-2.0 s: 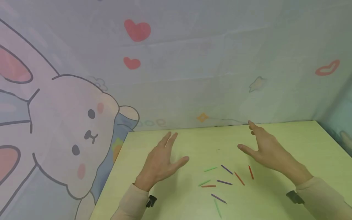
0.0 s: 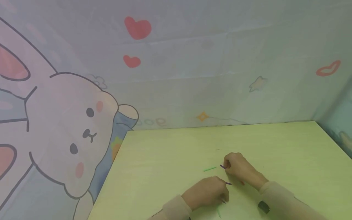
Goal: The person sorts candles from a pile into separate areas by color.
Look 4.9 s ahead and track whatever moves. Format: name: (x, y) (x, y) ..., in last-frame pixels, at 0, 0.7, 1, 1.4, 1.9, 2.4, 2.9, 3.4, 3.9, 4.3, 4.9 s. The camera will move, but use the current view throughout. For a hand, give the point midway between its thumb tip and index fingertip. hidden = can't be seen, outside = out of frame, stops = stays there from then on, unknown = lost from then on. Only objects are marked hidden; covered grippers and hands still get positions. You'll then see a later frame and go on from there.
purple candle: (223, 201) (223, 200) (223, 201) (223, 188) (190, 149) (162, 133) (151, 135) (148, 142) (150, 149) (149, 154) (150, 159)
left hand: (219, 198) (219, 195) (219, 195) (218, 182) (191, 147) (163, 133) (152, 135) (149, 141) (151, 148) (151, 153) (150, 157)

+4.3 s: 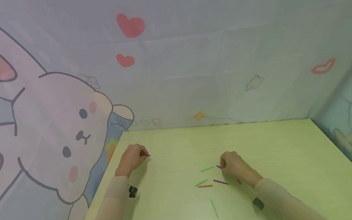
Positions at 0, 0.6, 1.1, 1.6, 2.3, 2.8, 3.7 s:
purple candle: (146, 155) (147, 160) (147, 162) stops
left hand: (148, 154) (147, 158) (148, 160) (147, 161) (147, 161) (158, 155) (197, 157)

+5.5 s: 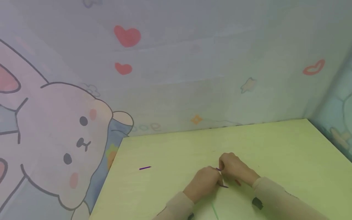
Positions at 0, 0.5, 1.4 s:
purple candle: (218, 169) (220, 151) (184, 140)
right hand: (220, 167) (220, 151) (184, 139)

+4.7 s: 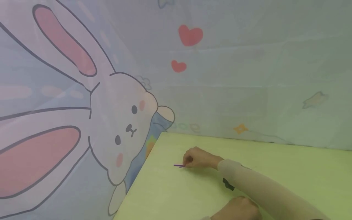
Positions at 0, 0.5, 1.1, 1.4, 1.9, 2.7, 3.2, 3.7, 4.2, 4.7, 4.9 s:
purple candle: hidden hidden outside outside outside outside outside outside outside outside (264, 217)
left hand: (251, 219) outside outside outside outside (253, 219) (254, 218) (253, 218) (253, 218) (254, 217) (250, 203)
right hand: (184, 163) (184, 160) (187, 158) (187, 158) (197, 152) (230, 150) (258, 165) (275, 194) (277, 204) stops

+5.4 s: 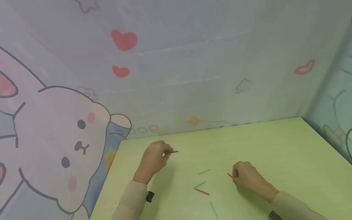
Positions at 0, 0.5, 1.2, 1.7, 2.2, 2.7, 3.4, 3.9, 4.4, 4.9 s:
purple candle: (172, 152) (150, 156) (145, 166) stops
left hand: (171, 151) (150, 156) (143, 164) (143, 165) (143, 165) (148, 162) (185, 167) (202, 186) stops

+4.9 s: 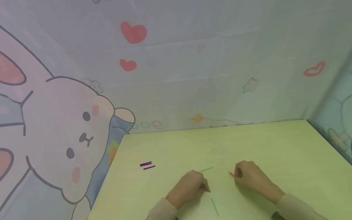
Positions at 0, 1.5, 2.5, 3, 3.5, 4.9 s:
red candle: (232, 174) (201, 141) (203, 144) stops
right hand: (231, 173) (200, 139) (201, 142) (202, 143) (201, 141) (231, 147)

